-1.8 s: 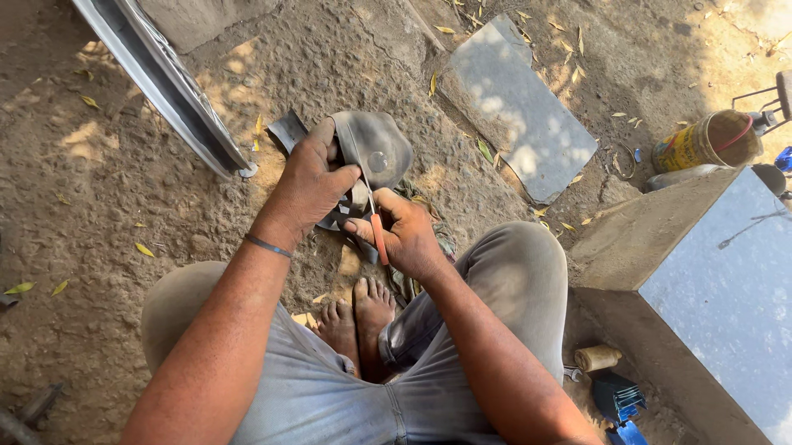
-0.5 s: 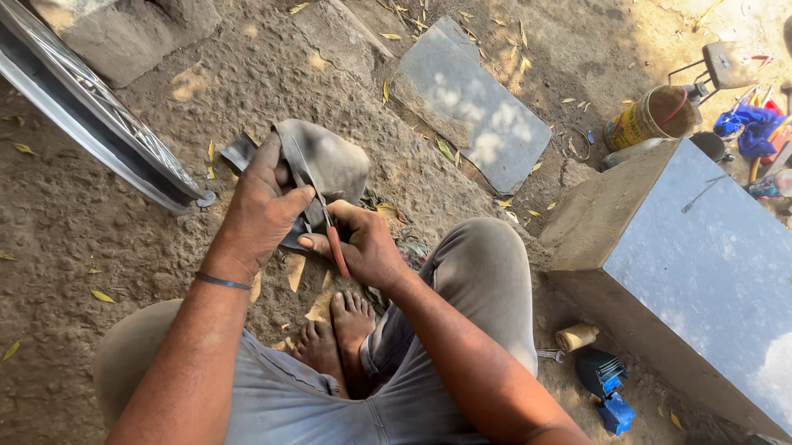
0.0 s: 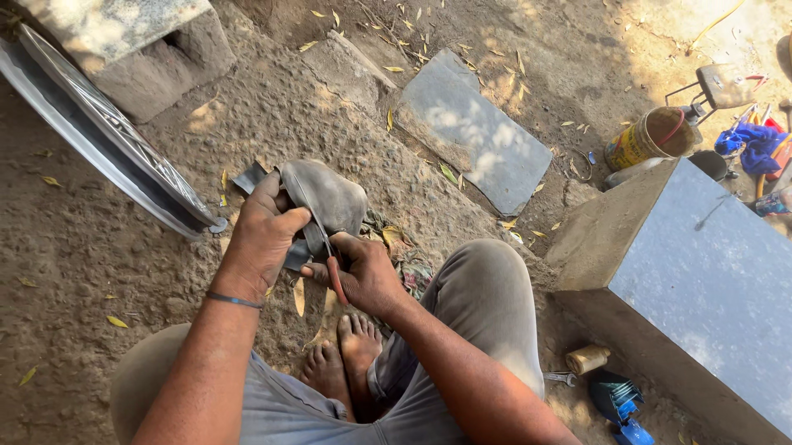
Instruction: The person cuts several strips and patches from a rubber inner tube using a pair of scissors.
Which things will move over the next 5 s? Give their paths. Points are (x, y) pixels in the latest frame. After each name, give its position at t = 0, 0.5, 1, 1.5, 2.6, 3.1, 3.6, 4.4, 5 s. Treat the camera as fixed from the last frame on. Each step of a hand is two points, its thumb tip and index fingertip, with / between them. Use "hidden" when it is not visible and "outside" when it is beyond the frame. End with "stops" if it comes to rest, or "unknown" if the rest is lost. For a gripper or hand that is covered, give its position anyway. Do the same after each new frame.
orange-handled scissors: (329, 253) (336, 244) (329, 252) (332, 242) (331, 251) (328, 252) (329, 247) (332, 247) (338, 240)

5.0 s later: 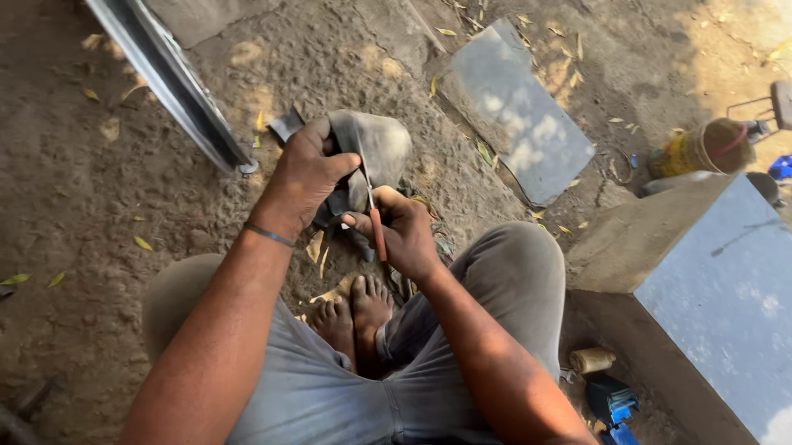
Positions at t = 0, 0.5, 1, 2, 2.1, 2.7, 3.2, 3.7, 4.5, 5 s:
left hand: (356, 166)/(365, 136) (356, 184)/(364, 143) (351, 166)/(356, 140) (353, 181)/(363, 139) (358, 182)/(368, 142) (349, 177)/(358, 137) (355, 181)/(361, 142) (345, 172)/(351, 127) (356, 181)/(362, 123) (349, 174)/(355, 128)

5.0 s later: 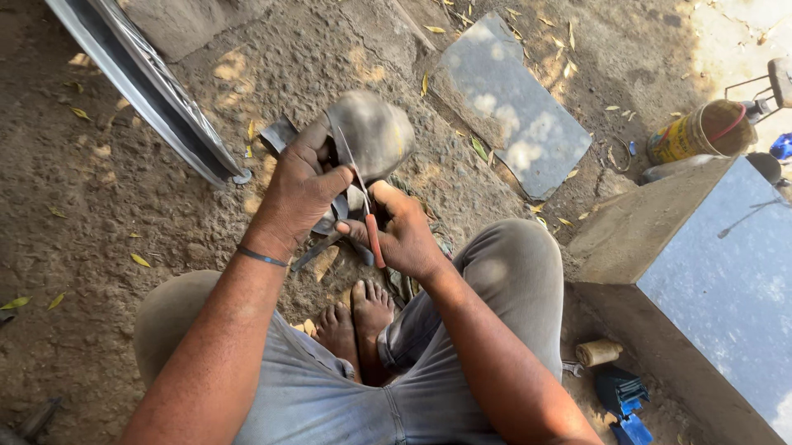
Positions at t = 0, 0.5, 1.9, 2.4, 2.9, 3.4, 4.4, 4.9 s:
left hand: (346, 169)/(351, 120) (348, 173)/(356, 114) (355, 174)/(363, 122) (352, 166)/(363, 140) (351, 171)/(356, 125) (353, 179)/(360, 145) (338, 174)/(348, 126) (349, 175)/(362, 134)
right hand: (337, 230)/(364, 219) (339, 224)/(356, 206) (340, 223)/(361, 203) (340, 226)/(359, 214) (336, 227)/(351, 203) (342, 220)/(366, 203) (334, 230)/(362, 215) (338, 224)/(358, 208)

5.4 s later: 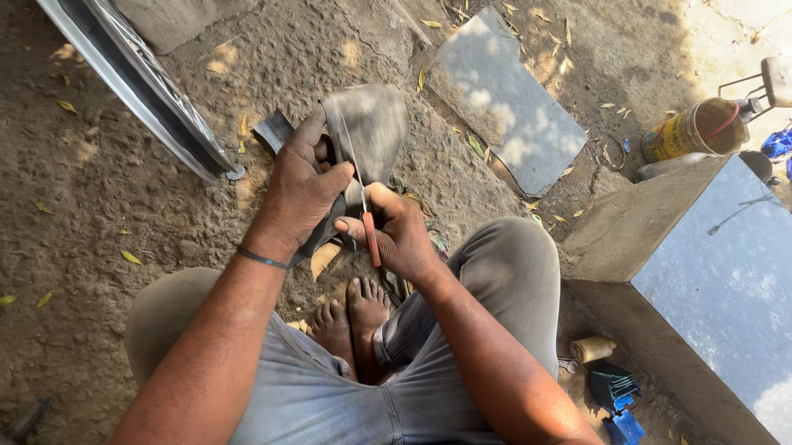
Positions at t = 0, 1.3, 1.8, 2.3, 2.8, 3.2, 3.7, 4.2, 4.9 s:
left hand: (350, 169)/(354, 112) (351, 171)/(360, 127) (357, 174)/(363, 136) (349, 167)/(354, 112) (355, 178)/(366, 127) (353, 170)/(355, 118) (357, 179)/(367, 128) (346, 168)/(351, 114) (355, 172)/(365, 133)

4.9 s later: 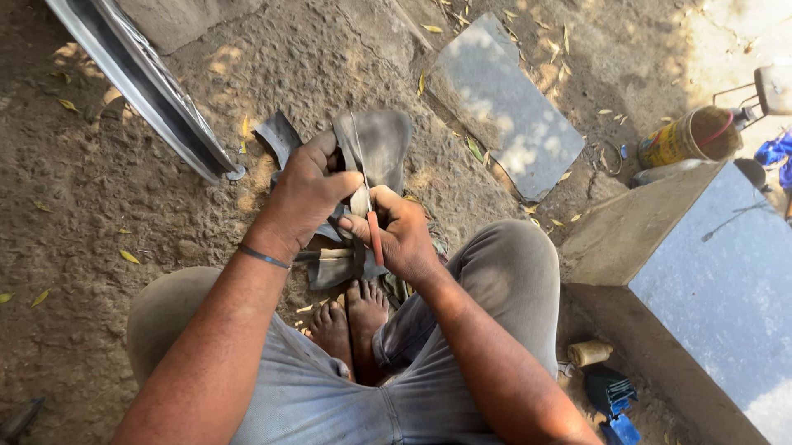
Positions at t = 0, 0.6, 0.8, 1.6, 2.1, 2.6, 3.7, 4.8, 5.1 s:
left hand: (357, 172)/(368, 134) (356, 173)/(364, 121) (358, 175)/(367, 128) (355, 171)/(363, 128) (360, 182)/(368, 144) (350, 167)/(362, 137) (343, 169)/(353, 138) (345, 163)/(348, 145) (346, 172)/(357, 139)

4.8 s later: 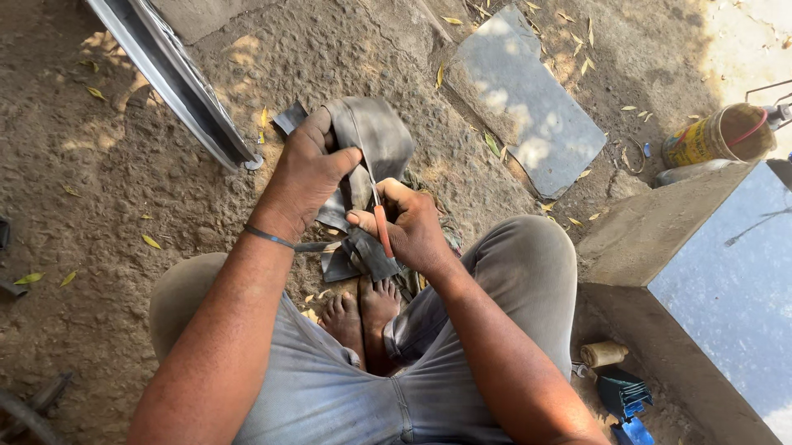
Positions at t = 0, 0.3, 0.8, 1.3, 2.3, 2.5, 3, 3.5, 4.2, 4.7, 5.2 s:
left hand: (356, 155)/(360, 136) (358, 164)/(368, 130) (368, 158)/(382, 116) (355, 163)/(360, 108) (347, 157)/(358, 114) (349, 159)/(358, 115) (360, 164)/(366, 134) (350, 158)/(363, 120) (359, 170)/(372, 132) (351, 161)/(361, 115) (356, 170)/(366, 128)
right hand: (352, 219)/(373, 205) (349, 218)/(373, 203) (343, 212)/(354, 198) (343, 221)/(369, 203) (337, 223)/(373, 208) (340, 219)/(373, 206) (342, 220)/(373, 203) (340, 221)/(368, 205) (345, 214)/(369, 200) (342, 215)/(360, 198) (342, 214)/(371, 199)

